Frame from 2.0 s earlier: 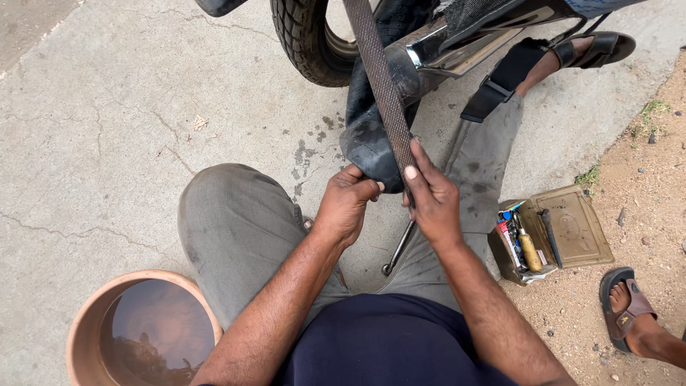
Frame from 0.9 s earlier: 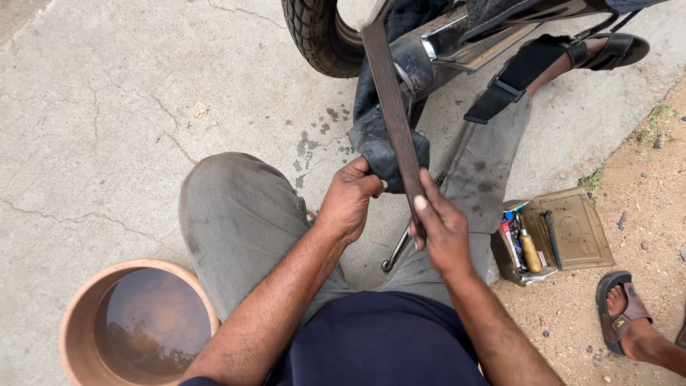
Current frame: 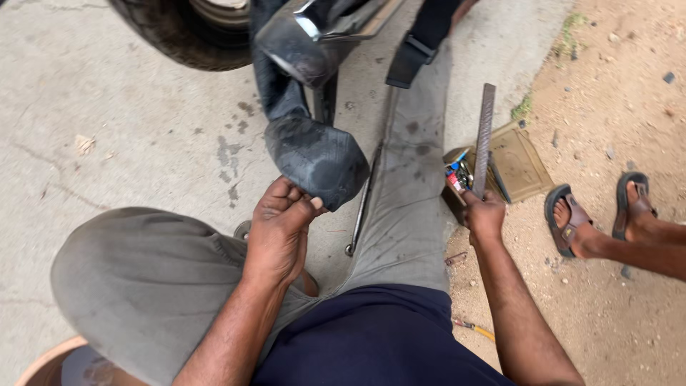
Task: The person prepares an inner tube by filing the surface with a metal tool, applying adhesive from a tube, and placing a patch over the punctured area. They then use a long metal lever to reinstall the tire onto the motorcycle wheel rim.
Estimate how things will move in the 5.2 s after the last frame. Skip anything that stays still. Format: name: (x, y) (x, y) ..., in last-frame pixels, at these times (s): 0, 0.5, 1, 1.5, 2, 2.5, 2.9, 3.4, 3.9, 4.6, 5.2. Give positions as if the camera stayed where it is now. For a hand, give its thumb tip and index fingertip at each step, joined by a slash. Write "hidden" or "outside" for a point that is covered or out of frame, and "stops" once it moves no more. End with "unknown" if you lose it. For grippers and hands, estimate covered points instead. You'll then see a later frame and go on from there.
long flat metal file: (483, 145) (431, 189) hidden hidden hidden hidden hidden hidden hidden hidden hidden
black rubber inner tube: (309, 150) (350, 147) (370, 161) (360, 156) (339, 136) (329, 134) (327, 133) (312, 125) stops
red and white adhesive tube: (458, 186) (458, 186) (462, 194) (479, 203) (439, 261) (397, 251) (388, 250) (359, 246) (348, 240) (330, 240) (349, 239)
small black tube cap: hidden hidden hidden hidden (433, 215) (418, 211) (403, 206) (377, 199) (370, 199) (360, 198) hidden
left hand: (318, 197)/(316, 172) (349, 197)/(359, 180) (370, 218)/(382, 204) (357, 207)/(367, 183) (325, 175)/(339, 150) (327, 178)/(328, 147) (327, 171)/(330, 146) (312, 167)/(314, 143) (310, 170)/(312, 145) (309, 167)/(309, 144) (322, 178)/(318, 147)
right hand: (462, 191)/(469, 194) (432, 202)/(432, 200) (457, 205)/(461, 203) (464, 209)/(479, 203) (405, 217)/(399, 209) (395, 206)/(408, 211) (392, 197)/(414, 204) (374, 218)/(377, 193) (379, 216)/(365, 200) (361, 212)/(358, 192) (380, 157)/(366, 184)

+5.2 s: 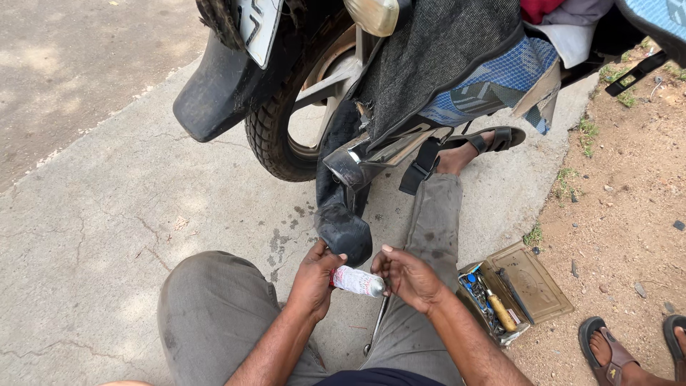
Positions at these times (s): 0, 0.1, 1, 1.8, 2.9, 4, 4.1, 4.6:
red and white adhesive tube: (357, 282) (360, 287) (407, 230) (393, 211) (396, 215) (401, 213) (399, 214) (404, 222)
left hand: (342, 257)/(342, 235) (346, 259)/(344, 239) (318, 235)/(336, 239) (322, 232)/(344, 239) (320, 229)/(346, 235) (322, 229)/(347, 237) (319, 231)/(346, 237) (344, 253)/(346, 231)
right hand: (387, 245)/(375, 266) (379, 248)/(367, 276) (419, 227)/(410, 229) (392, 208)/(395, 218) (393, 212)/(393, 219) (399, 209)/(401, 214) (401, 210)/(404, 215) (423, 216)/(412, 223)

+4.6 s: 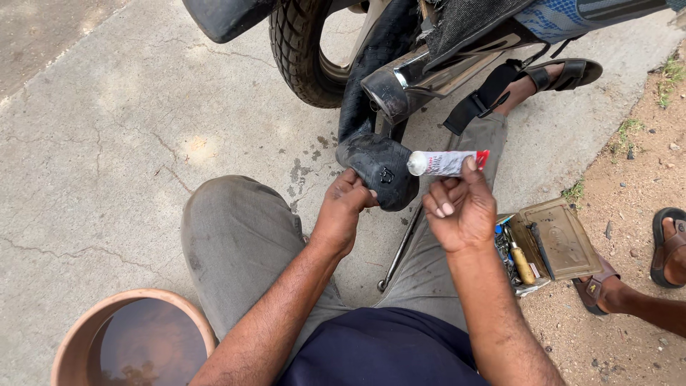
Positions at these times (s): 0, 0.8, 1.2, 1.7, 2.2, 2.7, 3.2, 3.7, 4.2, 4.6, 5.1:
red and white adhesive tube: (448, 163) (369, 210) (372, 203) (376, 202) (367, 198) (362, 201) (363, 199) (363, 198) (360, 201) (369, 199) (370, 205)
small black tube cap: hidden hidden (435, 194) (417, 189) (406, 193) (400, 198) (398, 202) (399, 202) (397, 199) (400, 181) hidden
left hand: (375, 190)/(379, 167) (391, 204)/(379, 183) (386, 210)/(374, 189) (386, 209)/(372, 192) (390, 203)/(376, 183) (390, 196)/(354, 165) (393, 201)/(376, 176) (395, 202)/(381, 182) (390, 196)/(375, 174) (390, 203)/(385, 188) (387, 211)/(380, 191)
right hand: (473, 159)/(458, 165) (424, 237)/(416, 227) (449, 188)/(430, 189) (428, 190)/(417, 182) (410, 200)/(409, 187) (411, 202)/(408, 191) (404, 204)/(403, 203) (403, 205)/(409, 203) (395, 214)/(397, 192) (401, 189)/(396, 177) (392, 205)/(387, 193)

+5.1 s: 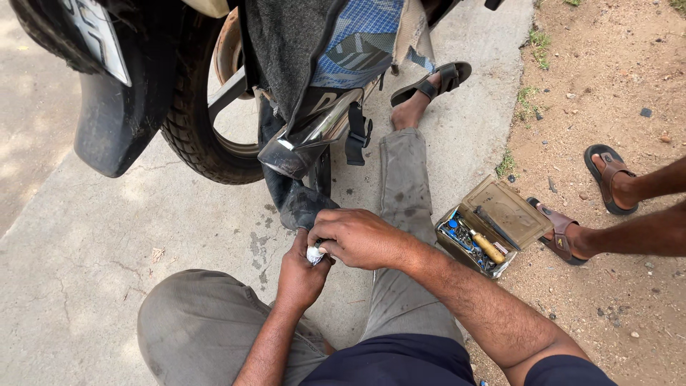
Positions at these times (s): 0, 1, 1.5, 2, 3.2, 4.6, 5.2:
red and white adhesive tube: (314, 255) (310, 252) (312, 256) (332, 243) (357, 207) (344, 211) (342, 213)
left hand: (331, 255)/(318, 239) (327, 254)/(316, 237) (329, 252)/(318, 236) (314, 235)/(288, 230) (288, 225)/(300, 224) (297, 220)/(306, 225) (296, 221)/(305, 225)
right hand: (320, 252)/(313, 243) (312, 248)/(326, 240) (304, 253)/(330, 246) (339, 225)/(353, 220) (334, 224)/(332, 208) (323, 227)/(322, 210) (320, 230)/(319, 211)

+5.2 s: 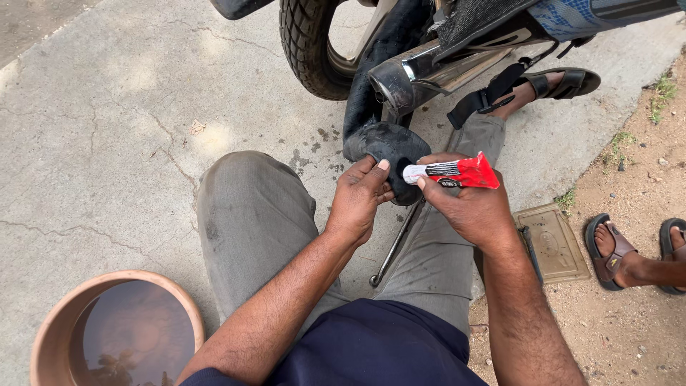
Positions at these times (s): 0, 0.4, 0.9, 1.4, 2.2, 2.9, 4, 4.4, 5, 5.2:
red and white adhesive tube: (452, 173) (460, 166) (450, 173) (453, 177) (449, 172) (458, 172) (450, 177) (460, 170) (467, 167) (469, 175)

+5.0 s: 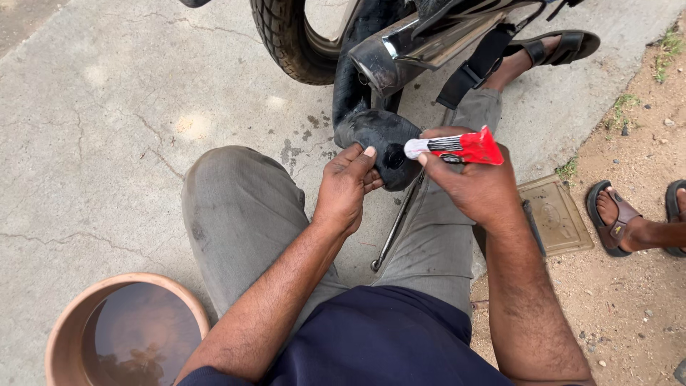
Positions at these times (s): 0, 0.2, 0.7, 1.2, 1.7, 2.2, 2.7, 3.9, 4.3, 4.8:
red and white adhesive tube: (456, 148) (458, 157) (441, 150) (439, 159) (445, 157) (445, 167) (436, 155) (461, 144) (438, 163) (441, 158)
right hand: (415, 165)/(419, 148) (421, 167)/(426, 149) (409, 163)/(417, 142) (412, 167)/(419, 145) (420, 168)/(430, 149) (415, 180)/(421, 158) (407, 170)/(414, 153) (426, 156)/(431, 144) (411, 181)/(419, 163) (412, 174)/(420, 157)

